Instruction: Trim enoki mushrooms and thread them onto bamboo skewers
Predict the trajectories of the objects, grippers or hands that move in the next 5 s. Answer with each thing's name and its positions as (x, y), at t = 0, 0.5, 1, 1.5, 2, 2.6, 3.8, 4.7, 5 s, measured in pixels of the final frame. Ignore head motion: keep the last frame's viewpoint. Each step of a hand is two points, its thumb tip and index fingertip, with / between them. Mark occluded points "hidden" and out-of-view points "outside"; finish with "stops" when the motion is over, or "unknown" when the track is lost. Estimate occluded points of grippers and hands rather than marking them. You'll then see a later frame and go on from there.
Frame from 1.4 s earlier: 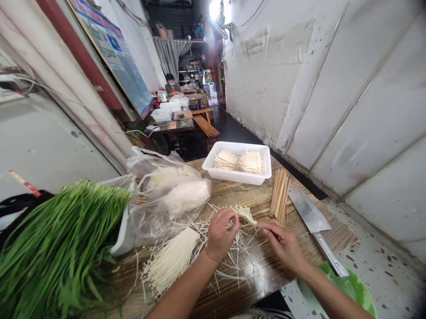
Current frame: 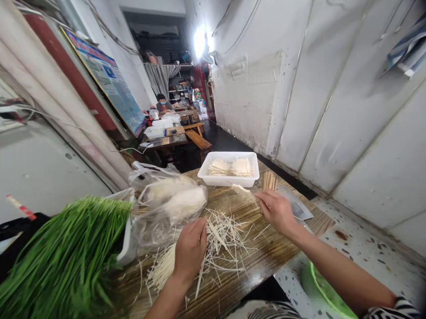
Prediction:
bamboo skewer threaded with enoki: (244, 192) (243, 220) (244, 221) (244, 221) (253, 209) (229, 224) (219, 231) (223, 232) (224, 232)
small strip of enoki mushrooms: hidden hidden hidden hidden hidden (203, 219) (197, 226) stops
left hand: (206, 228)/(211, 218) (242, 257)/(242, 233) (243, 260)/(244, 235) (222, 244)/(227, 226) (224, 243)/(228, 243) (195, 213)/(201, 210) (197, 217)/(195, 215) (201, 218)/(200, 215) (201, 218)/(203, 215)
right hand: (257, 202)/(251, 200) (253, 243)/(251, 246) (256, 248)/(253, 250) (258, 245)/(254, 248) (271, 221)/(264, 218) (262, 223)/(253, 223) (249, 229)/(240, 231) (253, 230)/(244, 233) (254, 229)/(247, 234)

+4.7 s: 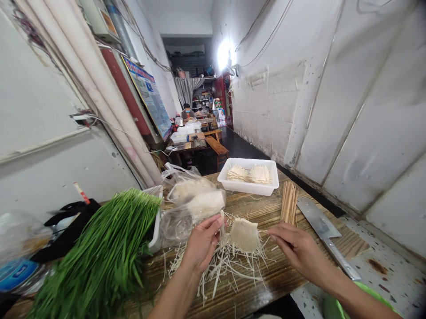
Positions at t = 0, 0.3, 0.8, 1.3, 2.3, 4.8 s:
left hand: (225, 218)/(223, 216) (226, 219)/(226, 216) (229, 220)/(229, 216) (234, 224)/(233, 223) (235, 230)/(235, 218) (193, 256)/(195, 252)
right hand: (275, 237)/(265, 239) (276, 236)/(268, 241) (276, 235)/(270, 240) (270, 233)/(266, 239) (267, 232)/(267, 240) (248, 182)/(246, 181)

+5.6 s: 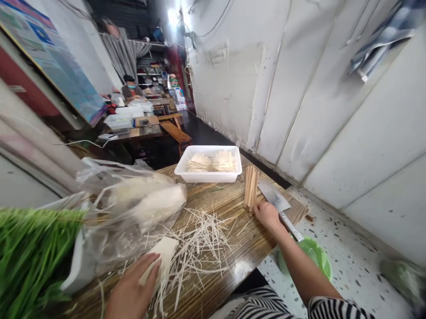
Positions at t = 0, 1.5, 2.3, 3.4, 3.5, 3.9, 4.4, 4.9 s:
fan-shaped enoki mushroom bunch: (162, 261) (162, 261) (159, 259) (154, 273) (152, 273) (148, 271) (151, 255) (158, 222)
single bamboo skewer: hidden (245, 258) (219, 247) (222, 248) (222, 247) (219, 247) (205, 233) (205, 215)
right hand: (253, 207)/(257, 208) (245, 264)/(246, 268) (220, 248)/(219, 256) (224, 248)/(225, 258) (224, 249)/(224, 258) (222, 250)/(222, 258) (218, 247)/(207, 239) (219, 228)/(208, 216)

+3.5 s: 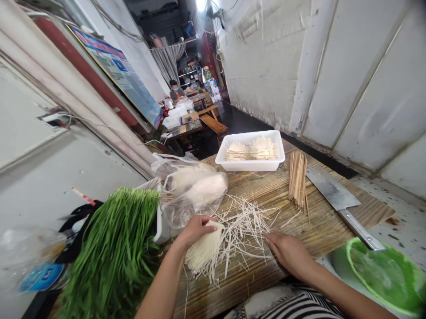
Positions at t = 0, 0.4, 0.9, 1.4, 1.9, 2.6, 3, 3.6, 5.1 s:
fan-shaped enoki mushroom bunch: (206, 245) (202, 244) (203, 233) (206, 207) (215, 211) (211, 222) (207, 225) (201, 226) (203, 227)
single bamboo skewer: (265, 237) (262, 236) (248, 220) (246, 203) (251, 199) (254, 202) (260, 217) (253, 204) (257, 204)
left hand: (218, 228)/(217, 226) (211, 228)/(213, 224) (202, 218)/(205, 210) (202, 196)/(201, 186) (206, 196)/(205, 188) (202, 202)/(205, 194) (200, 204)/(204, 196) stops
right hand: (267, 239)/(268, 247) (266, 240)/(266, 247) (261, 237)/(250, 227) (262, 219)/(249, 205) (265, 210)/(252, 200) (269, 203)/(254, 201) (270, 213)/(261, 223) (277, 210)/(256, 204) (286, 209)/(262, 203)

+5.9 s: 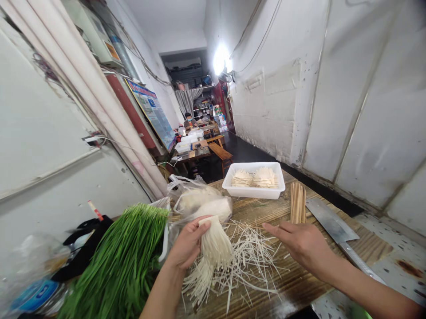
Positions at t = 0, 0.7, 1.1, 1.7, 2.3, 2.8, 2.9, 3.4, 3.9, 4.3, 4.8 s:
fan-shaped enoki mushroom bunch: (216, 241) (219, 243) (223, 248) (219, 245) (218, 246) (221, 246) (221, 246) (221, 249) (221, 251) (221, 251) (222, 246)
single bamboo skewer: (262, 225) (260, 225) (273, 227) (276, 226) (278, 226) (278, 226) (277, 226) (269, 228) (263, 228) (256, 231) (252, 231)
left hand: (212, 221)/(215, 217) (217, 224)/(221, 219) (219, 226)/(227, 223) (218, 227)/(225, 224) (222, 229)/(227, 226) (226, 231)/(229, 226) (226, 231)/(230, 227) (227, 234)/(230, 230) (227, 237)/(230, 233) stops
right hand: (286, 233)/(265, 225) (278, 231)/(260, 225) (264, 228)/(248, 223) (265, 229)/(248, 224) (266, 229)/(248, 226) (265, 230)/(249, 228) (265, 230)/(248, 228) (257, 231)/(245, 232) (253, 232)/(241, 234) stops

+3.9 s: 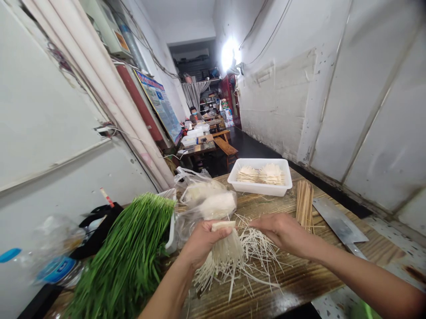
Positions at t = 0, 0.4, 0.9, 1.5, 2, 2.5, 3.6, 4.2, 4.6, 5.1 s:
fan-shaped enoki mushroom bunch: (226, 243) (227, 243) (227, 239) (232, 243) (232, 244) (235, 243) (233, 244) (239, 239) (257, 207) (257, 237)
single bamboo skewer: (269, 224) (262, 226) (258, 226) (257, 226) (253, 227) (257, 226) (262, 223) (260, 223) (273, 205) (268, 255)
left hand: (233, 230)/(236, 227) (233, 230)/(236, 226) (231, 232)/(235, 225) (237, 234)/(241, 232) (239, 234)/(243, 231) (239, 234)/(243, 237) (238, 232)/(243, 233) (242, 231)/(245, 223) (216, 227)/(218, 225) (220, 258)/(220, 245)
right hand: (258, 227)/(246, 228) (256, 228)/(244, 229) (258, 228)/(246, 228) (260, 230)/(250, 231) (255, 230)/(246, 231) (259, 231)/(252, 233) (272, 226)/(267, 230) (261, 226)/(258, 232) (275, 208)/(272, 212) (275, 261)/(268, 261)

